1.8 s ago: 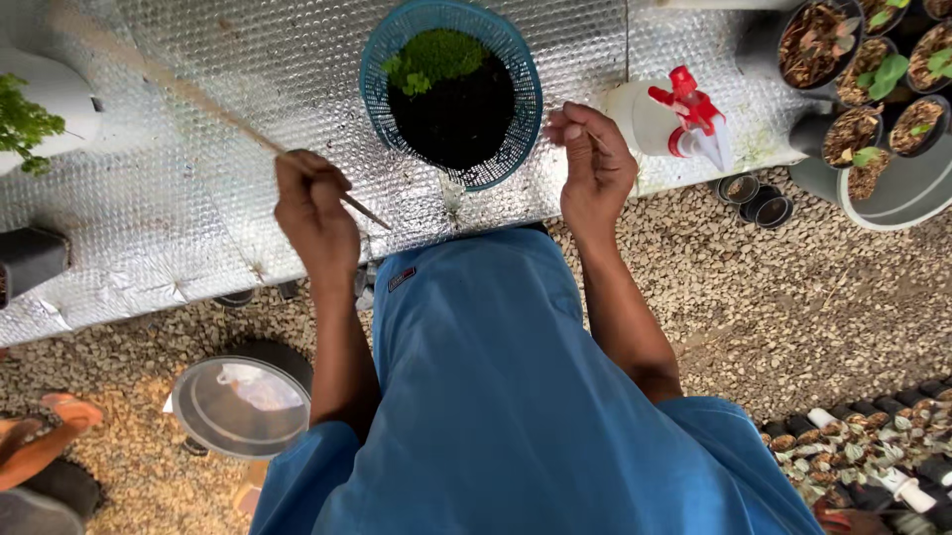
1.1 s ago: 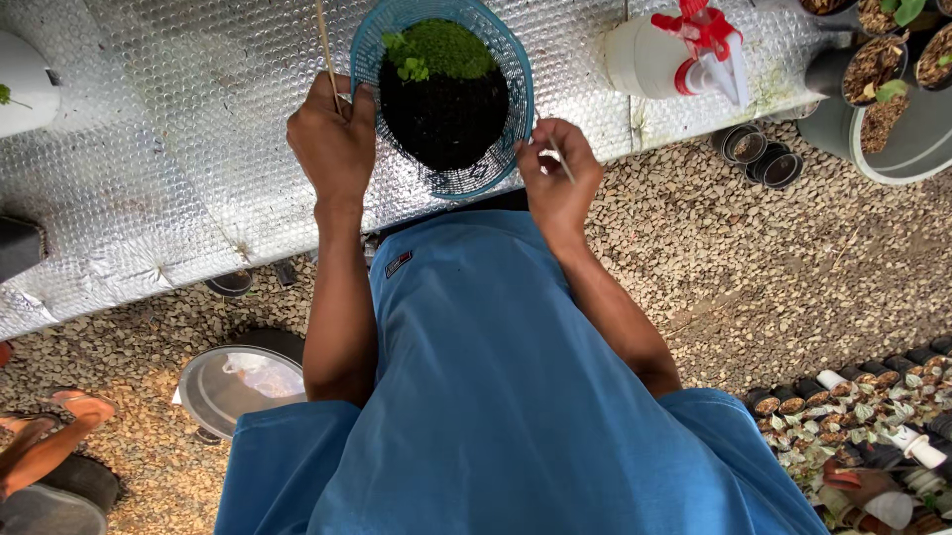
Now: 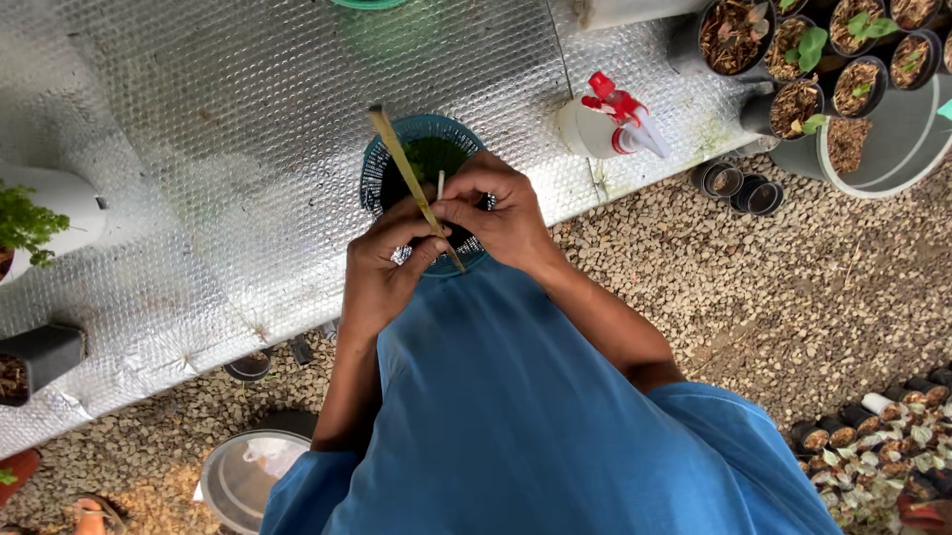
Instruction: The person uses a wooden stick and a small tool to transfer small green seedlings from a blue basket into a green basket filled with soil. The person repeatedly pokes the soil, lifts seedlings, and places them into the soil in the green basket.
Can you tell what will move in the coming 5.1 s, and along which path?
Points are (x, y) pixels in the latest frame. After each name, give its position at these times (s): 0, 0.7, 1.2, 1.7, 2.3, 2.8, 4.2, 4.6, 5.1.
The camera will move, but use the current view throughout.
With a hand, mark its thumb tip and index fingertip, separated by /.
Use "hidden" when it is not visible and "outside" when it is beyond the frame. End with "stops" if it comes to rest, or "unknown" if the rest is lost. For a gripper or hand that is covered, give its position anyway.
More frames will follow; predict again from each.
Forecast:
long wooden stick: (415, 186) (470, 254) (596, 216) (570, 223) (554, 222) stops
small thin metal tool: (440, 190) (470, 171) (370, 226) (399, 216) (402, 201) stops
left hand: (443, 237)/(441, 224) (464, 232)/(464, 214) (378, 223)/(376, 219) (416, 210)/(413, 205) (416, 199)/(410, 190) stops
right hand: (440, 205)/(446, 199) (472, 231)/(471, 219) (548, 212)/(551, 206) (524, 208)/(528, 204) (507, 205)/(509, 205) stops

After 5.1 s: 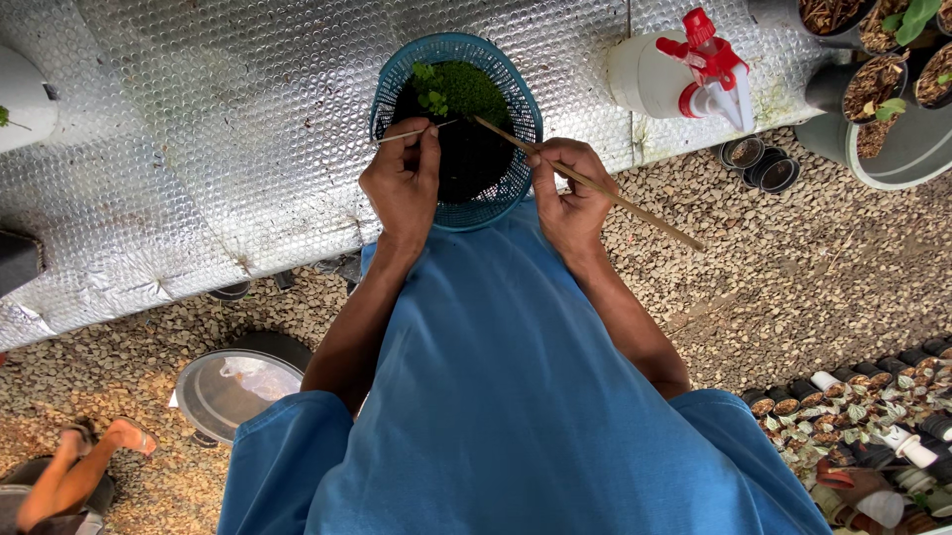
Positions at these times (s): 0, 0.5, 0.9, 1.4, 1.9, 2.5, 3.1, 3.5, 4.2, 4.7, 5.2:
long wooden stick: (589, 183) (588, 180) (590, 184) (584, 190) (578, 196) (568, 199) (575, 201) (590, 182) (593, 190) (538, 98) (479, 91)
small thin metal tool: (414, 132) (414, 133) (408, 137) (412, 139) (417, 138) (419, 137) (420, 138) (413, 142) (423, 138) (396, 155) (423, 120)
left hand: (430, 132)/(423, 122) (428, 132)/(421, 122) (426, 136)/(419, 126) (429, 138)/(423, 128) (436, 136)/(429, 126) (439, 134)/(432, 124) (438, 136)/(431, 125) (432, 139)/(425, 130) (442, 135)/(435, 125) (387, 146)/(382, 126) (424, 132)/(416, 128)
right hand: (537, 156)/(540, 155) (535, 155)/(537, 155) (537, 157)/(541, 158) (534, 160)/(539, 161) (531, 164)/(530, 165) (526, 172)/(524, 172) (526, 173)/(527, 173) (537, 155)/(540, 157) (541, 161)/(546, 163) (512, 117)/(513, 109) (469, 136)/(488, 125)

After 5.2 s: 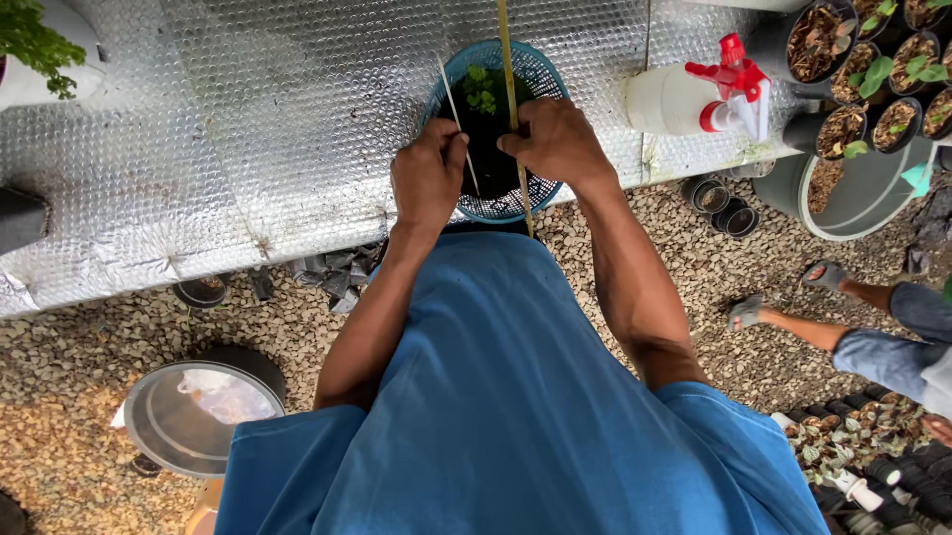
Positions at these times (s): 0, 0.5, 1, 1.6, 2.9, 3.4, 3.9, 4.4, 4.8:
long wooden stick: (513, 107) (513, 104) (479, 42) (448, 59) hidden hidden outside stops
small thin metal tool: (458, 128) (457, 121) (253, 40) stops
blue basket with seedlings: (495, 131) (498, 128) (402, 115) (402, 115) (402, 115) (402, 115) (402, 115) (402, 115) (484, 123)
green basket of soil: hidden hidden hidden (671, 159) (671, 159) (671, 159) (724, 172) (734, 140) (734, 140)
left hand: (462, 136)/(455, 132) (461, 128)/(448, 124) (376, 151)/(375, 159) (377, 230)/(389, 232) (218, 293)/(234, 286) (263, 294)/(275, 284) (382, 293)/(387, 284) (409, 164)/(399, 153) (409, 91)/(403, 100)
right hand: (502, 144)/(518, 137) (520, 140)/(538, 120) (513, 108)/(509, 105) (466, 150)/(464, 149) unknown

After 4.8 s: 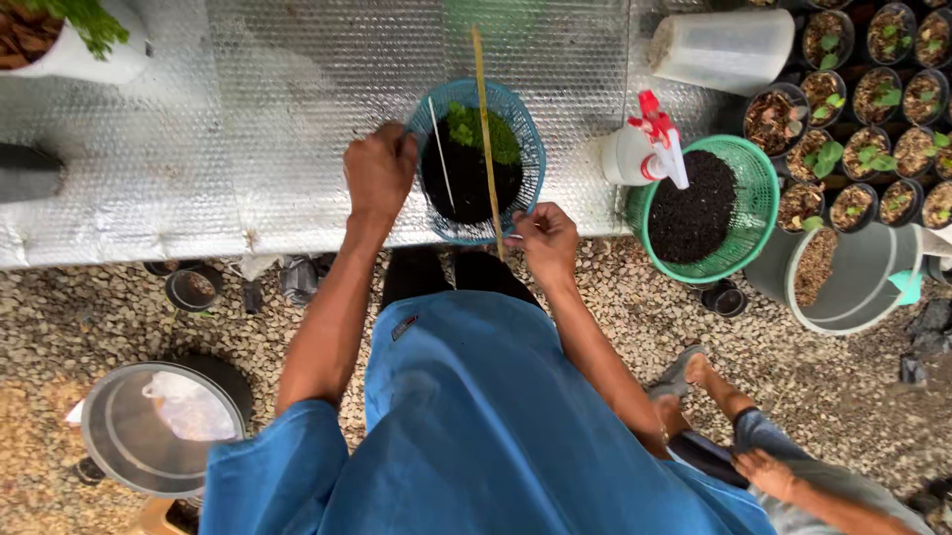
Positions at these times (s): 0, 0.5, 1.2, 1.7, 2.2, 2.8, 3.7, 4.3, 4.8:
long wooden stick: (488, 144) (488, 144) (488, 144) (488, 144) (488, 144) (488, 144) (488, 144) (488, 144) outside
blue basket with seedlings: (476, 160) (350, 61) (307, 47) stops
green basket of soil: (702, 208) (702, 208) (702, 208) (707, 215) (702, 221) (596, 272) (431, 177) (427, 166) (427, 166)
left hand: (416, 125)/(410, 132) (268, 62)/(273, 69) (243, 104)/(242, 101) (598, 243)/(591, 232) (628, 240)/(621, 236) (530, 280)/(524, 275) (363, 197)/(364, 185) (275, 194)/(278, 193) (224, 27)/(192, 20)
right hand: (513, 200)/(518, 212) (422, 78)/(426, 81) (464, 88)/(459, 105) (724, 265)/(703, 264) (742, 251)/(737, 248) (653, 311)/(649, 309) (490, 216)/(490, 215) (499, 81)/(501, 79) outside

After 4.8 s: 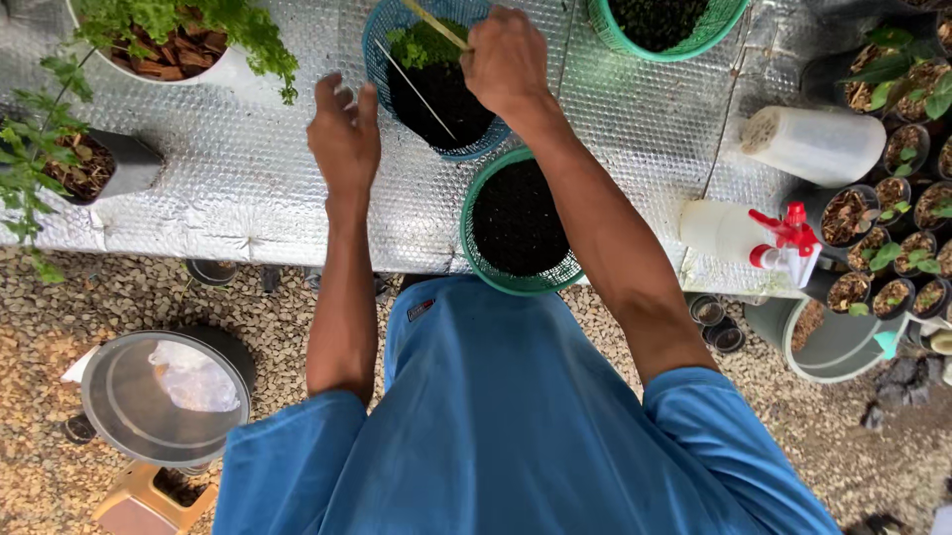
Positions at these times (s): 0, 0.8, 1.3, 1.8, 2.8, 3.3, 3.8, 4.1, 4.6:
long wooden stick: (443, 30) (627, 256) (638, 245) (579, 208) (565, 217) (520, 197) (506, 191) (503, 197) (491, 200)
small thin metal tool: (415, 89) (415, 89) (415, 89) (382, 208) (355, 216) (325, 220) (325, 227) (334, 217) (348, 208)
blue basket with seedlings: (442, 74) (413, 121) (376, 179) stops
left hand: (371, 71)/(338, 57) (361, 199)/(361, 185) (337, 249)/(328, 238) (375, 204)/(378, 206) (357, 224)/(357, 212) (325, 218)/(323, 216) (331, 224)/(338, 214) (343, 224)/(345, 214) (348, 218)/(342, 210)
right hand: (447, 41)/(464, 29) (631, 223)/(632, 216) (638, 219)/(648, 202) (541, 192)/(544, 189) (536, 202)/(533, 200) (485, 188)/(486, 183) (465, 188)/(466, 181) (461, 193)/(463, 186) (453, 196)/(454, 190)

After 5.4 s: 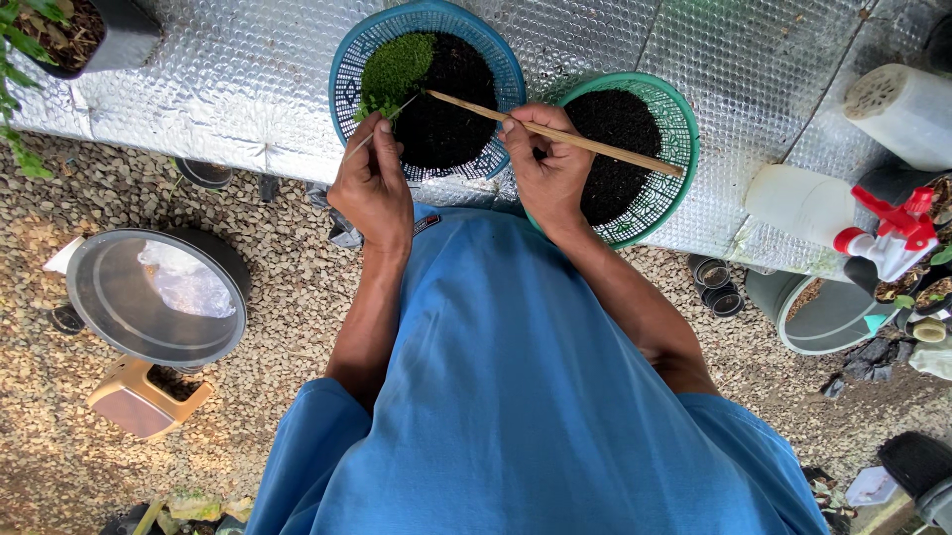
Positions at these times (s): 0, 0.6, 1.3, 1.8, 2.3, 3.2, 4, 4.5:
long wooden stick: (555, 134) (619, 136) (467, 76) (467, 76) (467, 76) (467, 76) (623, 96) (574, 123)
small thin metal tool: (387, 122) (393, 144) (442, 53) outside (513, 16) (383, 84) (371, 119) (380, 114)
left hand: (380, 123)/(376, 115) (385, 147)/(388, 137) (362, 86)/(350, 112) (471, 34)/(444, 34) (506, 43)/(478, 42) (355, 26)/(351, 58) (378, 114)/(375, 104) (380, 122)/(378, 103)
right hand: (507, 123)/(512, 115) (572, 123)/(559, 122) (582, 82)/(626, 94) unknown

